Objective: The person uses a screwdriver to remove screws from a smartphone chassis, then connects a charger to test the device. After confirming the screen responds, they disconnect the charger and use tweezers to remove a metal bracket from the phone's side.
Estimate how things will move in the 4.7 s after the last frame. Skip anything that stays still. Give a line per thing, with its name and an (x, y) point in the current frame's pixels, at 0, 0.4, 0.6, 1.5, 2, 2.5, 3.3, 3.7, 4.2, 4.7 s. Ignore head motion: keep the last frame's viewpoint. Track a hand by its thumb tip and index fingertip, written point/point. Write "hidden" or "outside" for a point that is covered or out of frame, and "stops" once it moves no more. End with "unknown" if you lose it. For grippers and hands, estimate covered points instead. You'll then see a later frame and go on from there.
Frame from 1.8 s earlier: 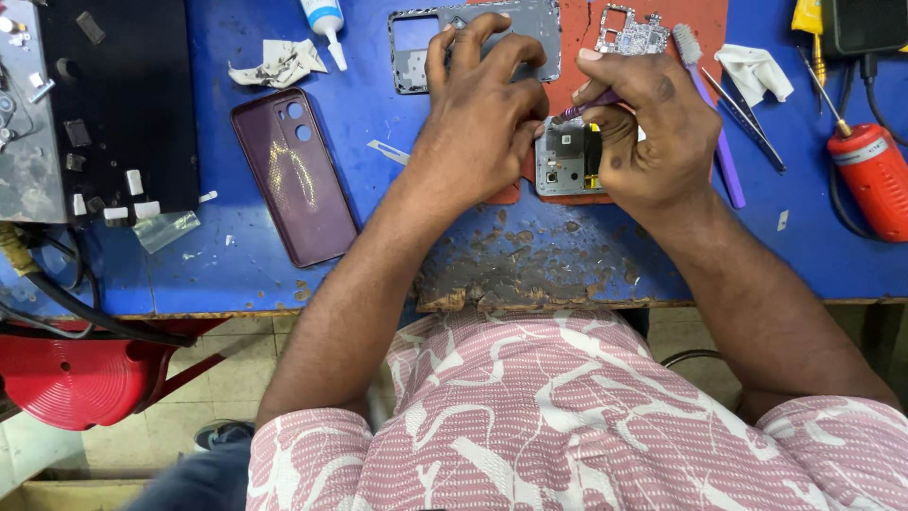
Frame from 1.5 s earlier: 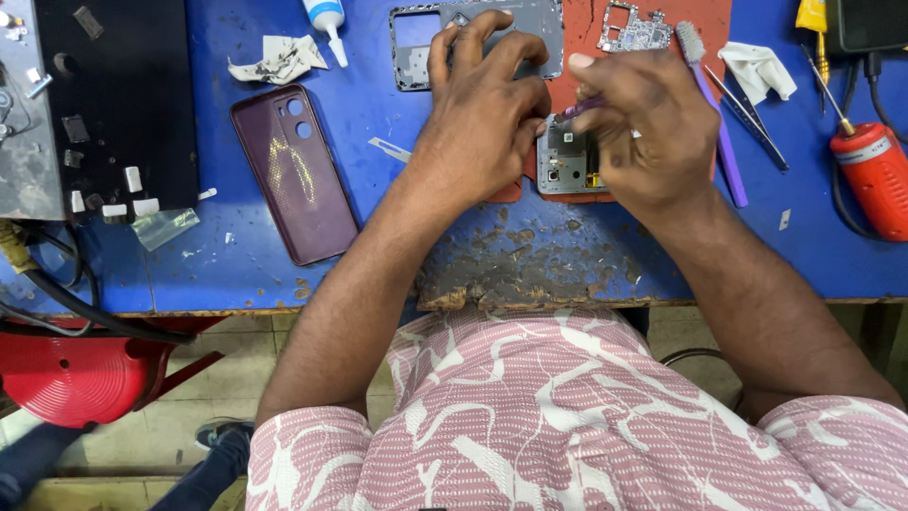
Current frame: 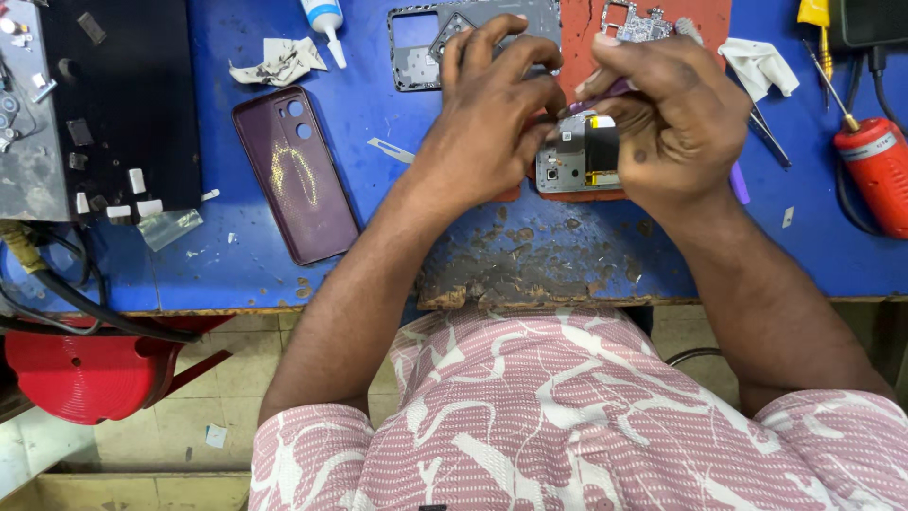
purple precision screwdriver: (610, 92) (592, 95) (586, 100) (577, 102) (571, 103) (595, 98) (578, 132) hidden hidden hidden
left hand: (545, 133)/(553, 111) (535, 122)/(533, 111) (534, 123)/(534, 110) (530, 122)/(535, 112) (530, 122)/(532, 115) (539, 122)/(538, 112) (534, 122)/(529, 107) (535, 123)/(530, 110) (531, 125)/(527, 113) (532, 121)/(530, 105)
right hand: (604, 83)/(603, 49) (593, 84)/(594, 52) (600, 85)/(589, 54) (563, 95)/(550, 72) (590, 95)/(561, 67) (598, 85)/(603, 54) (580, 113)/(580, 89) (571, 139)/(547, 140) (595, 131)/(553, 122) (578, 121)/(553, 114)

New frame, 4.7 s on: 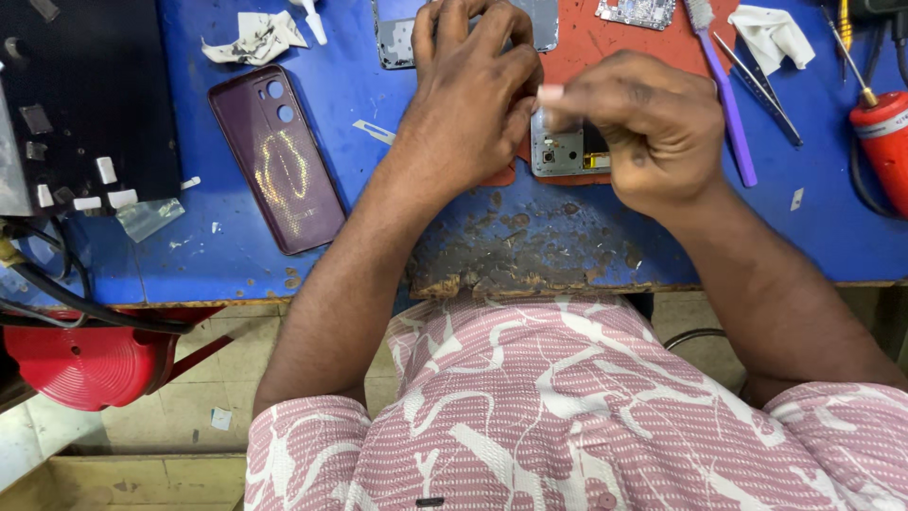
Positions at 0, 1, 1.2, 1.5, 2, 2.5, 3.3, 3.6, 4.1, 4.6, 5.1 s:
light blue smartphone: (604, 138) (620, 130) (620, 130) (620, 130) (605, 134) (601, 134) (604, 135) (619, 132) (626, 124) (541, 121) (401, 182)
purple precision screwdriver: hidden (643, 80) (644, 56) (598, 69) (585, 76) (583, 78) (580, 81) (673, 26) (711, 25) (706, 73) (706, 73)
left hand: (529, 103)/(527, 86) (547, 110)/(548, 94) (522, 48)/(522, 36) (520, 56)/(524, 40) (535, 109)/(530, 94) (534, 111)/(524, 98) (534, 112)/(526, 99) (532, 101)/(531, 73) (550, 186)/(586, 79) (528, 131)/(500, 40) (9, 199)/(16, 216)
right hand: (577, 103)/(549, 97) (635, 57)/(655, 34) (644, 36)/(659, 11) (598, 58)/(600, 29) (586, 63)/(577, 40) (569, 67)/(549, 52) (586, 73)/(575, 38) (662, 41)/(665, 26) (728, 55)/(720, 23) (636, 106)/(627, 86) (467, 147)/(436, 103)

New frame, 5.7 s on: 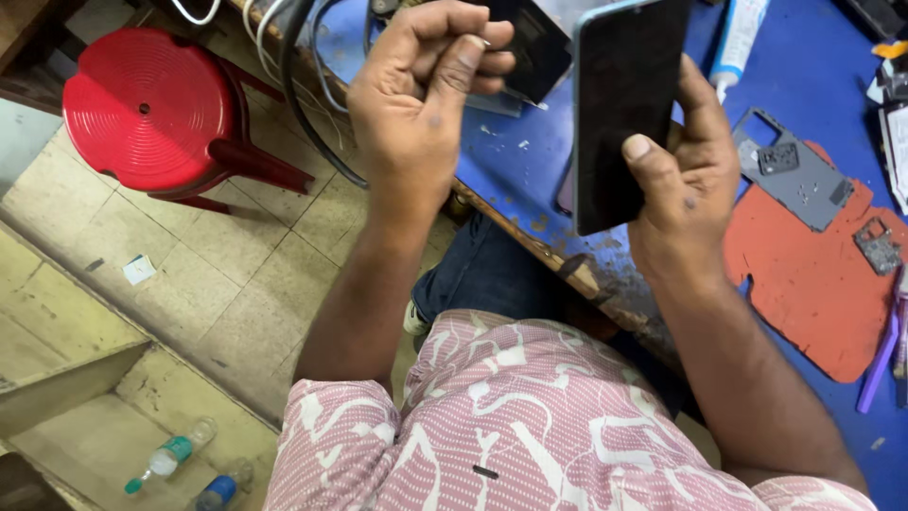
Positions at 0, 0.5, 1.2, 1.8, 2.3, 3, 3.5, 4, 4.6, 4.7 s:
light blue smartphone: (629, 114) (578, 65) (569, 58) (577, 59) (750, 145) (833, 282) (850, 292) (850, 291) (830, 288) (831, 287)
metal SIM ejector pin: (481, 41) outside outside outside hidden hidden hidden hidden hidden hidden
left hand: (476, 36)/(477, 7) (475, 10)/outside (484, 10)/outside (512, 11)/(511, 5) (674, 103)/(687, 83) (804, 212)/(814, 208) (832, 229)/(820, 232) (811, 225)/(804, 219) (778, 221)/(798, 210) (779, 218)/(800, 210)
right hand: (632, 141)/(665, 60) (587, 89)/outside (573, 73)/outside (577, 76)/outside (728, 183)/(836, 119) (816, 295)/outside (844, 300)/outside (848, 294)/outside (835, 288)/(895, 249) (834, 287)/(897, 249)

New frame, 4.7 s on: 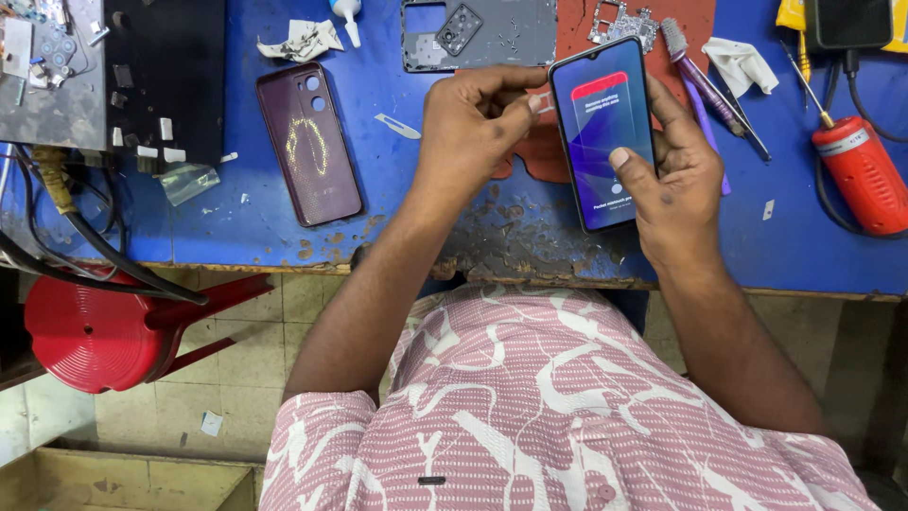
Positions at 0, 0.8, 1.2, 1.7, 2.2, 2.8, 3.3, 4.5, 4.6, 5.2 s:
light blue smartphone: (606, 135) (662, 109) (694, 81) (673, 2) (661, 12) (664, 20) (660, 27) (642, 5) (647, 4) (660, 17)
SIM tray with red card: (541, 102) (526, 42) (542, 42) hidden hidden hidden hidden hidden hidden hidden
left hand: (532, 99)/(546, 75) (513, 35)/(511, 28) (522, 9)/outside (584, 87)/(613, 28) (572, 72)/(612, 27) (564, 60)/(633, 43) (563, 59)/(629, 46) (562, 64)/(610, 30) (565, 66)/(610, 30) (577, 77)/(618, 43)
right hand: (602, 137)/(636, 52) (651, 119)/(715, 33) (689, 126)/(777, 6) (681, 61)/outside (662, 70)/outside (711, 45)/outside (705, 53)/outside (704, 61)/outside (702, 60)/outside (688, 58)/outside

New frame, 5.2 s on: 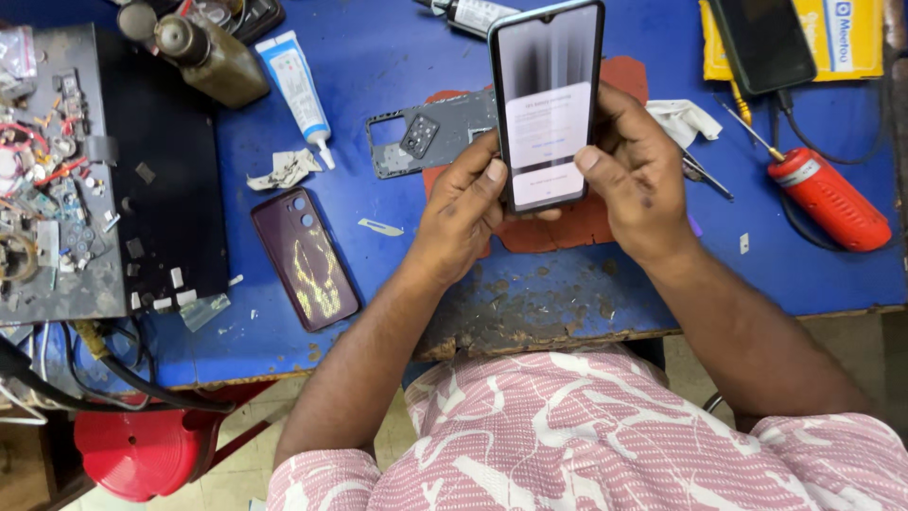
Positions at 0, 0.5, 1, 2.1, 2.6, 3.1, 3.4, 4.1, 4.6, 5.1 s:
light blue smartphone: (546, 106) (529, 102) (535, 106) (540, 112) (478, 136) (475, 138) (469, 143) (479, 145) (506, 149) (511, 150)
left hand: (496, 160)/(530, 124) (482, 150)/(507, 113) (488, 154)/(512, 110) (491, 154)/(516, 114) (527, 174)/(438, 87) (517, 167)/(434, 86) (508, 157)/(428, 94) (523, 167)/(431, 87) (549, 194)/(456, 94) (552, 195)/(457, 95)
right hand: (566, 138)/(568, 66) (545, 173)/(570, 74) (556, 162)/(570, 83) (574, 159)/(567, 104) (522, 194)/(512, 136) (516, 209)/(512, 152) (517, 209)/(512, 151) (533, 198)/(526, 153) (548, 171)/(558, 177) (551, 176)/(562, 181)

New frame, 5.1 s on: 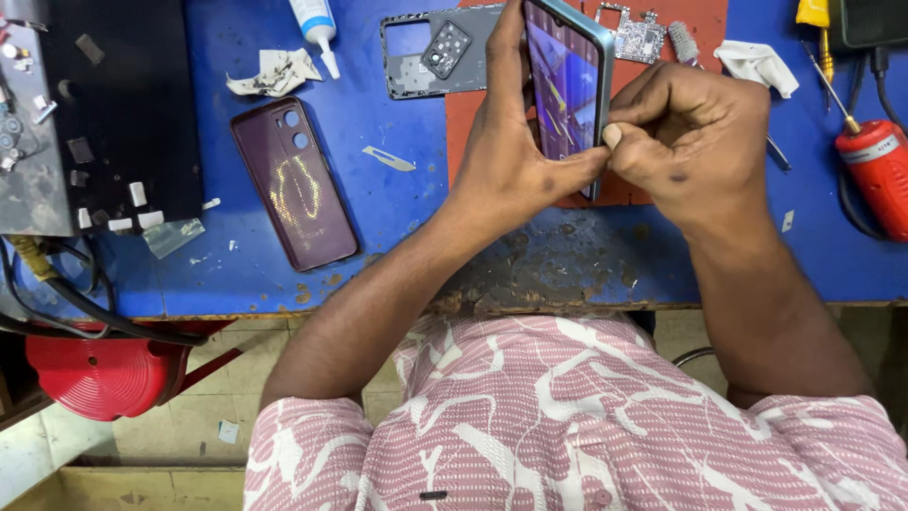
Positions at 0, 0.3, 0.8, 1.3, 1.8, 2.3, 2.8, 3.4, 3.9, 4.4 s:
light blue smartphone: (569, 88) (544, 82) (499, 77) (505, 79) (514, 79) (552, 76) (576, 86) (584, 104) (583, 118) (614, 84)
left hand: (607, 152)/(513, 2) (592, 122)/outside (522, 58)/outside (527, 65)/outside (556, 89)/outside (603, 128)/outside (625, 123)/(547, 12) (581, 131)/(597, 51) (565, 127)/(628, 66) (563, 122)/(580, 9)
right hand: (612, 127)/(624, 136) (619, 121)/(607, 100) (595, 139)/(627, 48) (596, 142)/(634, 60) (612, 145)/(657, 44) (622, 101)/(676, 15) (622, 98)/(671, 28) (650, 123)/(643, 105) (646, 117)/(648, 102) (737, 55)/(705, 45)

